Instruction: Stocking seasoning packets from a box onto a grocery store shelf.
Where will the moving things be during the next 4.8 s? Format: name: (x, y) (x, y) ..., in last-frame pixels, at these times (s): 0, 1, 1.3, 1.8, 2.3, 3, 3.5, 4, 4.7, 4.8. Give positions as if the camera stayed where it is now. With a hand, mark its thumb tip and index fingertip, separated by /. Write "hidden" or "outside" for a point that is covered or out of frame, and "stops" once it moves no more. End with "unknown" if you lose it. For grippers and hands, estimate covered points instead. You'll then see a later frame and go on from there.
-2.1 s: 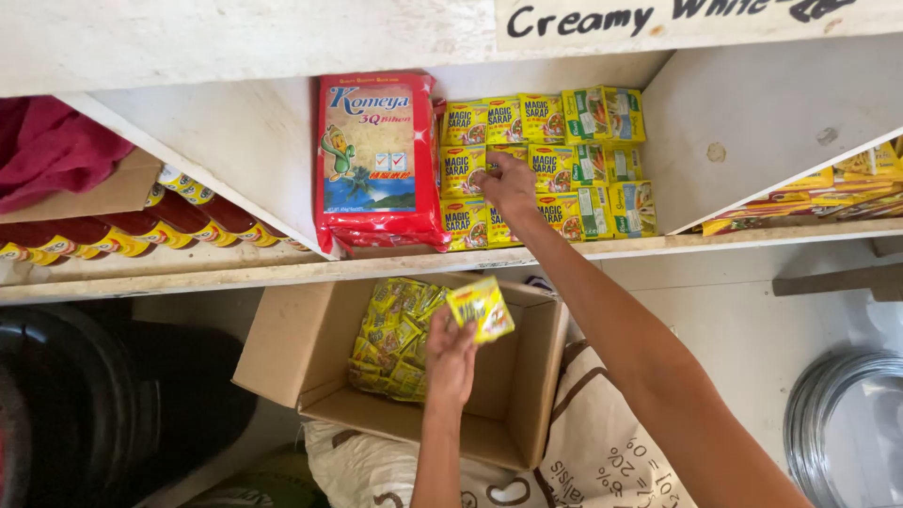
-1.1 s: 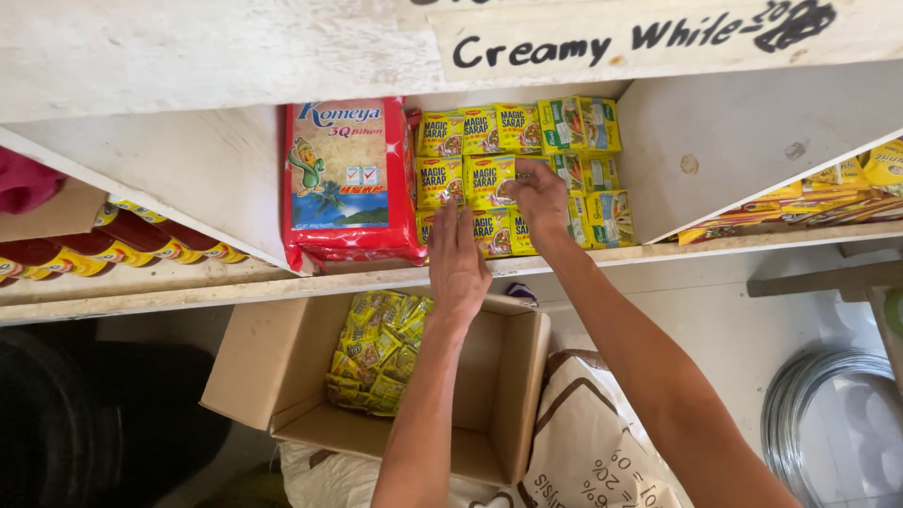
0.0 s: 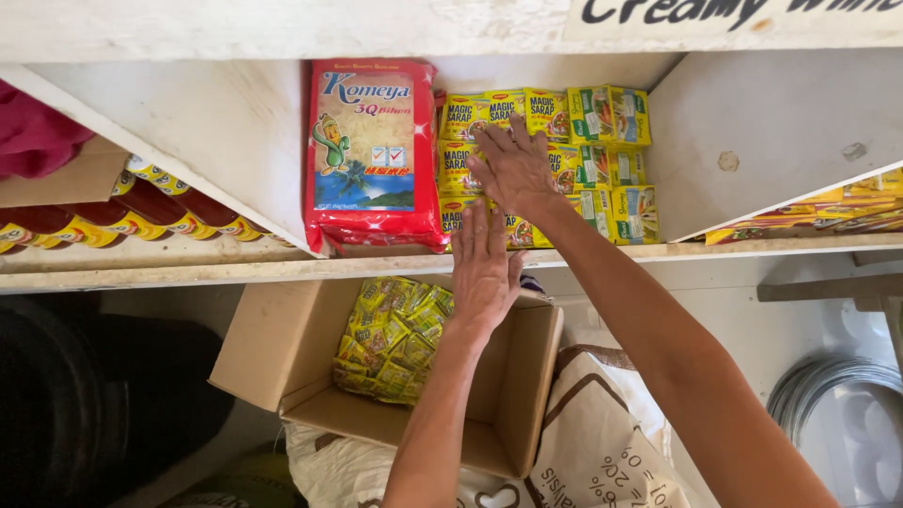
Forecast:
yellow Magic Sarap seasoning packet: hidden hidden hidden hidden hidden (394, 314) (418, 359) (450, 420) (517, 494) (524, 492)
yellow Magic Sarap seasoning packet: hidden hidden hidden hidden hidden (386, 333) (417, 384) (447, 465) outside outside
yellow Magic Sarap seasoning packet: hidden hidden hidden hidden hidden (389, 363) (428, 434) outside outside outside
left hand: (522, 253)/(495, 207) (348, 374)/(329, 364) (317, 387)/(322, 361) (314, 392)/(327, 361) (312, 392)/(328, 354) (339, 371)/(348, 348) (407, 414)/(392, 383) (432, 503)/(405, 455) outside outside
right hand: (471, 162)/(476, 133) (444, 343)/(442, 320) (419, 350)/(414, 333) (399, 324)/(403, 300) (370, 313)/(370, 298) (406, 345)/(398, 334) (442, 423)/(430, 412) outside outside outside

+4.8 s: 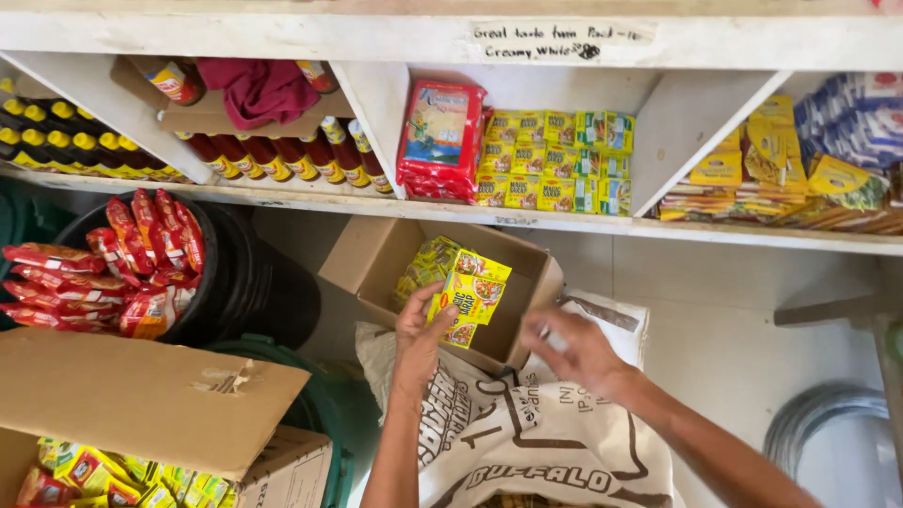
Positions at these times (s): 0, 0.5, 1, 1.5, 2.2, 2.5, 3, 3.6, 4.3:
yellow Magic Sarap seasoning packet: (483, 268) (505, 264) (533, 245) (508, 292) (562, 219) (562, 182) (564, 177) hidden hidden
yellow Magic Sarap seasoning packet: (471, 296) (467, 293) (481, 285) (483, 290) (497, 266) (499, 251) (497, 243) (501, 237) (500, 245)
yellow Magic Sarap seasoning packet: (454, 329) (458, 324) (464, 315) (475, 322) (479, 290) (482, 272) (481, 263) (487, 262) (488, 270)
left hand: (454, 314)/(445, 288) (455, 304)/(447, 280) (467, 294)/(457, 272) (479, 300)/(471, 281) (484, 271)/(478, 258) (486, 257)/(480, 244) (484, 248)/(479, 238) (487, 242)/(481, 233) (490, 249)/(477, 236)
right hand: (523, 341)/(525, 323) (517, 265)/(511, 260) (550, 249)/(558, 236) (510, 299)/(523, 274) (564, 220)/(573, 209) (568, 186)/(573, 178) (563, 177)/(571, 172) (526, 198)/(527, 187) (515, 218)/(519, 210)

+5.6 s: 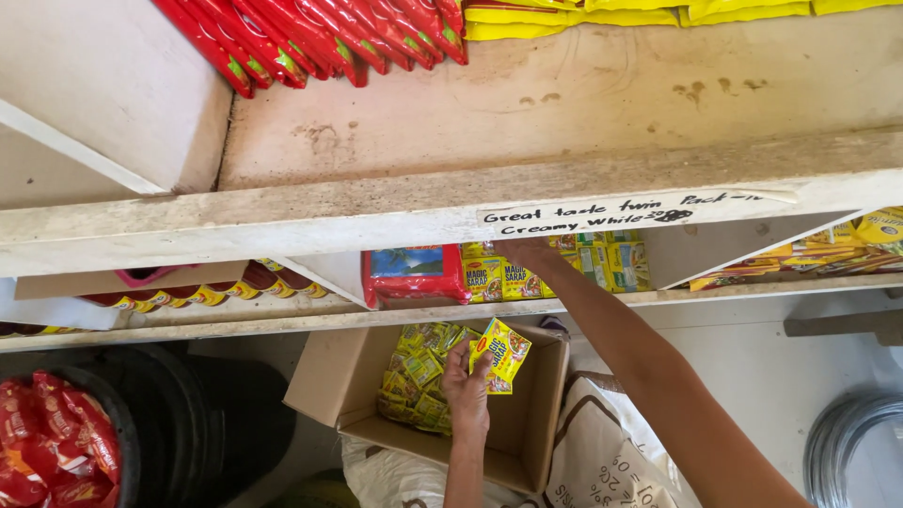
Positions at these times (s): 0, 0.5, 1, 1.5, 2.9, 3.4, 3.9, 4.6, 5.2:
yellow Magic Sarap seasoning packet: (501, 349) (499, 350) (500, 350) (498, 352) (505, 332) (509, 330) (526, 318) (512, 225) hidden
yellow Magic Sarap seasoning packet: (494, 381) (492, 383) (494, 383) (492, 386) (500, 368) (504, 364) (495, 365) (491, 390) (491, 381)
left hand: (489, 355)/(474, 340) (487, 357)/(473, 342) (486, 357)/(473, 342) (486, 360)/(472, 345) (490, 343)/(479, 330) (487, 338)/(482, 327) (489, 359)/(479, 347) (489, 401)/(482, 380) (490, 393)/(482, 372)
right hand: (491, 239)/(496, 226) (487, 242)/(492, 226) (485, 241)/(487, 224) (484, 243)/(479, 225) (506, 248)/(508, 232) (523, 328)/(527, 323) (539, 320)/(543, 315) (524, 223)/(530, 214) (520, 166)/(522, 165)

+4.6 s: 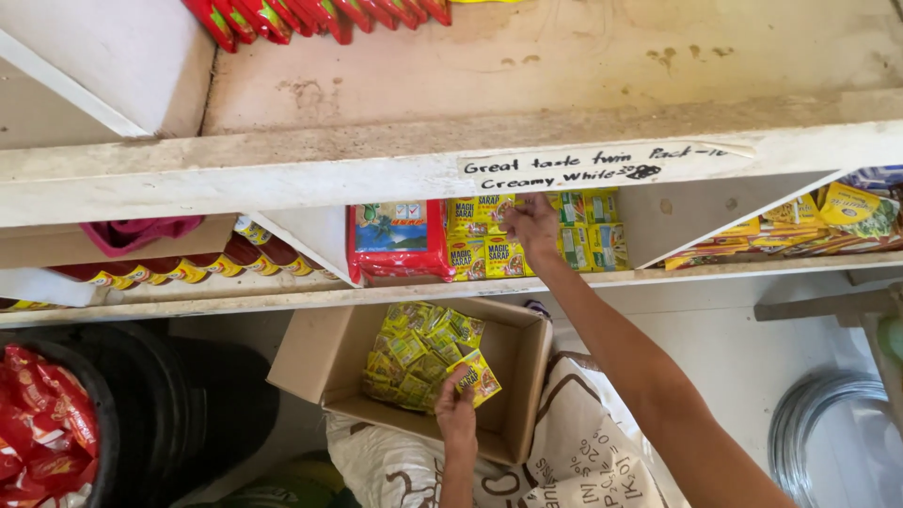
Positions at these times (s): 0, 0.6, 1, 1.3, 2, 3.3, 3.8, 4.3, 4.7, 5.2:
yellow Magic Sarap seasoning packet: (474, 378) (474, 370) (477, 351) (476, 334) (491, 372) (534, 221) hidden hidden hidden hidden
left hand: (472, 389)/(465, 369) (473, 381)/(465, 360) (473, 365)/(465, 344) (473, 351)/(461, 329) (483, 380)/(469, 359) (522, 414)/(510, 391) (510, 393)/(497, 373) (508, 386)/(496, 365) (508, 390)/(495, 368) (511, 409)/(497, 388)
right hand: (508, 211)/(515, 201) (505, 154)/(508, 153) (517, 156)/(523, 152) (513, 187)/(520, 180) (506, 370)/(500, 355) (543, 229)/(546, 222) (533, 186)/(541, 179) (521, 177)/(534, 165) (518, 187)/(529, 172) (508, 220)/(514, 203)

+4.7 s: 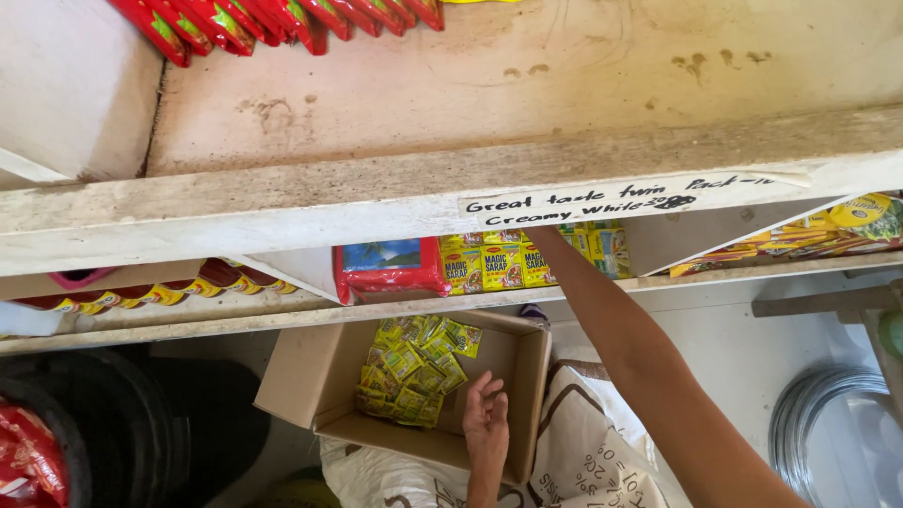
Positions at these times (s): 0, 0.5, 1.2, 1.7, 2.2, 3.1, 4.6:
open cardboard box of seasoning packets: (427, 388) (427, 388) (427, 388) (427, 388) (427, 388) (463, 384) (466, 367)
left hand: (503, 397)/(490, 375) (507, 417)/(492, 395) (508, 419)/(493, 397) (511, 433)/(495, 413) (518, 442)/(505, 423) (491, 455)/(490, 440) (485, 418)/(471, 387)
right hand: (507, 188)/(518, 173) (498, 223)/(503, 205) (517, 244)/(517, 227) (523, 399)/(517, 380) (521, 413)/(513, 389) (538, 414)/(517, 396) (480, 362)/(474, 343)

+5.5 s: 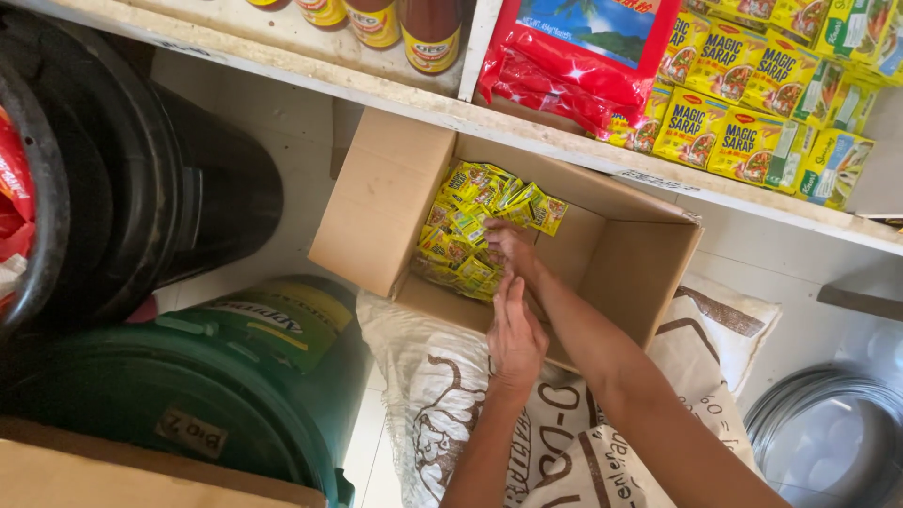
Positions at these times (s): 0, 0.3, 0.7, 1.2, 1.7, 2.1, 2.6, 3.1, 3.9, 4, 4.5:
yellow Magic Sarap seasoning packet: hidden hidden (515, 229) (556, 282) (553, 289) (578, 304) (596, 284) (571, 303) (680, 265) (701, 250) (761, 188)
small bunch of yellow seasoning packets: hidden hidden (505, 239) (539, 287) (539, 284) (523, 275) (531, 283) (525, 279) (530, 294) stops
left hand: (524, 304)/(517, 276) (526, 306)/(519, 278) (530, 290)/(499, 264) (544, 294)/(540, 267) (546, 293)/(536, 267) (519, 282)/(519, 266) (534, 291)/(525, 268) (542, 299)/(530, 274) (531, 297)/(530, 281) stops
right hand: (486, 235)/(485, 224) (484, 225)/(490, 224) (523, 240)/(534, 212) (568, 290)/(578, 258) (563, 300)/(573, 287) (585, 312)/(593, 285) (597, 299)/(622, 275) (576, 309)/(579, 301) (675, 285)/(693, 247) (704, 266)/(711, 228) (761, 211)/(771, 187)

